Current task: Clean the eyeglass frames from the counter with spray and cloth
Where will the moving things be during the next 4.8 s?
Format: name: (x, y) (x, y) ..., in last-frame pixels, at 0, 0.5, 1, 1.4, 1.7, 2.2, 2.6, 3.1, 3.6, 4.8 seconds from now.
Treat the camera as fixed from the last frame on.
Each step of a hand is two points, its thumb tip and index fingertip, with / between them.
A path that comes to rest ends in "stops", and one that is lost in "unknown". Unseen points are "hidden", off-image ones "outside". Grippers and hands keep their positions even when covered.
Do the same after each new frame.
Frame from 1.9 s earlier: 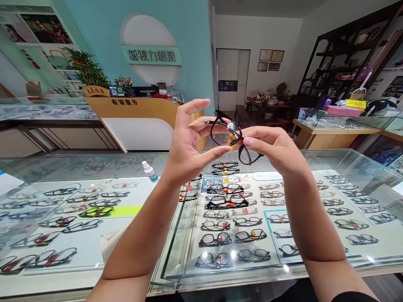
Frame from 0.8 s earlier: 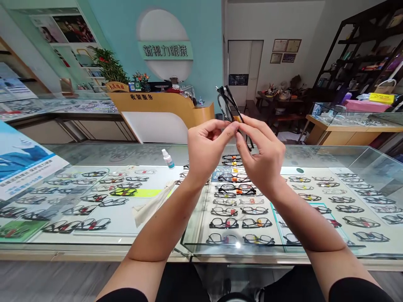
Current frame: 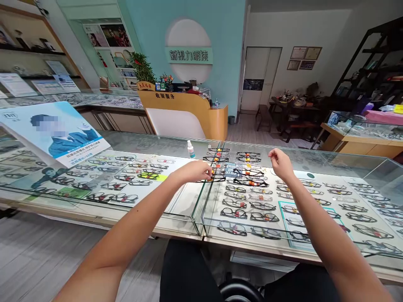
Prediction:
brown round eyeglasses: (213, 171) (213, 171) (213, 171) (213, 171) (212, 166) (247, 150) (248, 155) (246, 154) (251, 156) (250, 157)
left hand: (209, 177)/(208, 179) (205, 178)/(207, 177) (183, 172)/(184, 172) (209, 169)/(210, 171) (209, 164)/(209, 166) (250, 150)/(244, 152) (250, 156)/(245, 159) (249, 154)/(244, 157) (252, 158)/(247, 160) (253, 158)/(248, 161)
right hand: (272, 159)/(269, 158) (268, 157)/(267, 157) (270, 160)/(267, 155) (269, 162)/(266, 158) (270, 162)/(266, 157) (263, 159)/(261, 156) (250, 165)/(250, 165) (259, 157)/(259, 160) (259, 157)/(270, 146) (263, 161)/(268, 142)

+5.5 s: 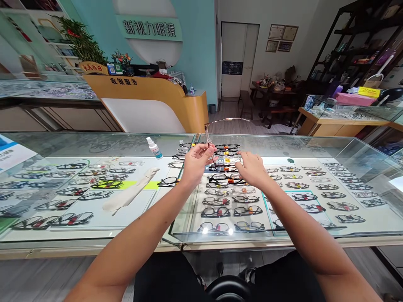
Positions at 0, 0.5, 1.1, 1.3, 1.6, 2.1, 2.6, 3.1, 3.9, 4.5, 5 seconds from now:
brown round eyeglasses: (212, 146) (223, 152) (236, 152) (237, 151) (239, 150) (238, 150) (237, 150) (235, 152) (226, 159) (232, 152) (234, 151)
small spray bottle: (154, 148) (154, 148) (154, 148) (154, 148) (154, 148) (154, 150) (148, 145) (172, 150) (203, 158) (210, 160) (184, 143)
left hand: (215, 147)/(210, 150) (225, 157)/(219, 158) (208, 147)/(207, 143) (175, 135)/(165, 129) (146, 137)/(137, 132) (154, 144)/(143, 140) (159, 140)/(153, 142) (151, 124)/(177, 151) (208, 143)/(209, 159) (216, 153)/(212, 165) (192, 137)/(191, 145)
right hand: (238, 160)/(236, 154) (220, 171)/(221, 151) (226, 162)/(225, 150) (228, 160)/(228, 149) (230, 159)/(229, 148) (232, 158)/(230, 149) (232, 158)/(229, 150) (230, 160)/(227, 154) (222, 168)/(213, 166) (228, 159)/(219, 155) (231, 156)/(223, 152)

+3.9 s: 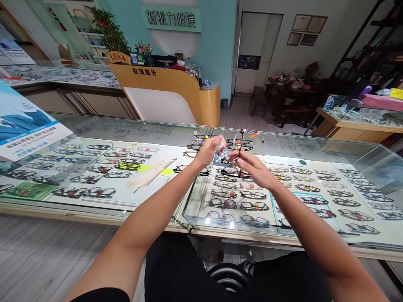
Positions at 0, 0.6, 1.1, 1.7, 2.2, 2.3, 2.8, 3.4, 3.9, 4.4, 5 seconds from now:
brown round eyeglasses: (240, 151) (247, 145) (248, 144) (249, 145) (247, 147) (247, 147) (248, 147) (250, 146) (251, 143) (254, 142) (255, 143)
small spray bottle: (220, 148) (226, 150) (201, 132) (169, 136) stops
cream cleaning cloth: (150, 174) (150, 174) (150, 174) (150, 174) (150, 174) (150, 174) (150, 174) (155, 164) (218, 139) (237, 155) (238, 159)
left hand: (224, 134)/(223, 150) (231, 144)/(225, 156) (208, 128)/(206, 135) (177, 137)/(175, 134) (177, 139)/(174, 138) (179, 140)/(174, 138) (171, 145)/(163, 138) (164, 155)/(166, 149) (230, 119)/(227, 121) (236, 134)/(231, 142) (232, 129)/(231, 138)
right hand: (236, 160)/(227, 157) (243, 151)/(233, 147) (246, 148)/(237, 144) (246, 149)/(237, 145) (244, 151)/(236, 148) (245, 151)/(236, 148) (246, 151)/(237, 147) (247, 149)/(238, 145) (248, 147)/(240, 143) (250, 147)/(241, 142) (251, 150)/(240, 143)

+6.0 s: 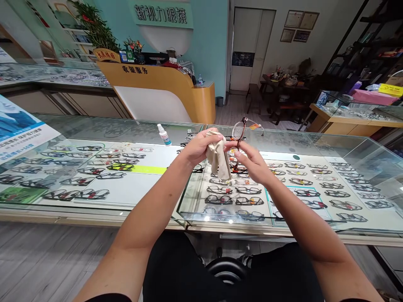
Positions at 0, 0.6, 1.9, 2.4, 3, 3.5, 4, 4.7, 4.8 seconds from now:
brown round eyeglasses: (239, 143) (242, 140) (247, 140) (249, 138) (244, 141) (247, 139) (249, 138) (236, 146) (236, 146)
cream cleaning cloth: (218, 155) (220, 156) (222, 175) (217, 157) (221, 155) (226, 154) (220, 150) (226, 149) (227, 149)
left hand: (227, 137)/(213, 139) (223, 134)/(218, 133) (222, 159)/(218, 167) (219, 134)/(217, 143) (225, 138)/(225, 142) (227, 140)/(224, 135) (221, 141)/(218, 132) (227, 133)/(218, 139) (228, 133)/(217, 140)
right hand: (234, 153)/(222, 147) (236, 149)/(227, 144) (246, 141)/(234, 143) (249, 137)/(237, 140) (240, 145)/(230, 147) (243, 143)/(234, 144) (245, 139)/(236, 142) (233, 150)/(222, 156) (234, 149)/(223, 156)

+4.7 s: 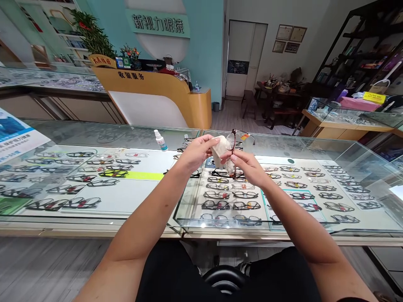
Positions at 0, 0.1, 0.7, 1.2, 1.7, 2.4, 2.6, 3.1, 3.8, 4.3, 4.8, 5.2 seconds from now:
cream cleaning cloth: (223, 154) (224, 155) (226, 152) (229, 146) (231, 149) (226, 154) (226, 154) (226, 155) (224, 153) stops
left hand: (224, 139)/(216, 145) (225, 139)/(214, 146) (229, 139)/(219, 147) (235, 143)/(222, 144) (236, 150)/(229, 152) (234, 146)/(227, 153) (232, 142)/(225, 155) (231, 152)/(228, 150) (228, 138)/(226, 151) (236, 153)/(229, 147) (228, 139)/(225, 150) (236, 149)/(229, 148)
right hand: (230, 156)/(220, 161) (231, 155)/(220, 161) (229, 155)/(220, 163) (231, 154)/(221, 166) (232, 156)/(224, 170) (233, 159)/(225, 173) (232, 157)/(226, 170) (237, 150)/(231, 161) (232, 152)/(225, 165) (235, 152)/(230, 162) (233, 153)/(227, 165) (234, 153)/(228, 166)

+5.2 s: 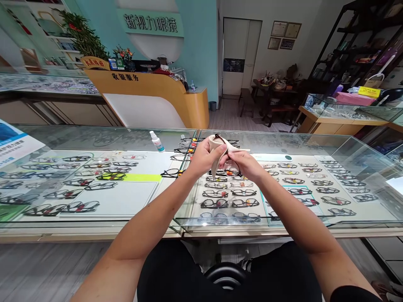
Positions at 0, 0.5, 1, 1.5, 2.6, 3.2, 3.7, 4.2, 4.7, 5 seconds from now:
brown round eyeglasses: (227, 151) (233, 145) (237, 141) (234, 141) (236, 143) (228, 140) (223, 136) (223, 135) (232, 141) (229, 142)
cream cleaning cloth: (219, 151) (223, 145) (227, 158) (229, 162) (228, 162) (222, 157) (221, 153) (221, 152) (225, 156) (224, 157)
left hand: (231, 147)/(224, 147) (212, 130)/(219, 141) (229, 144)/(236, 153) (237, 151)/(230, 161) (242, 156)/(237, 154) (225, 141)/(224, 152) (227, 142)/(224, 142) (221, 137)/(221, 146) (238, 154)/(233, 145) (231, 146)/(229, 146)
right hand: (229, 151)/(224, 165) (235, 145)/(227, 155) (238, 140)/(229, 148) (237, 141)/(225, 147) (236, 140)/(225, 145) (227, 159)/(216, 141) (227, 152)/(221, 140) (226, 153)/(223, 143) (234, 144)/(229, 146) (231, 146)/(225, 147)

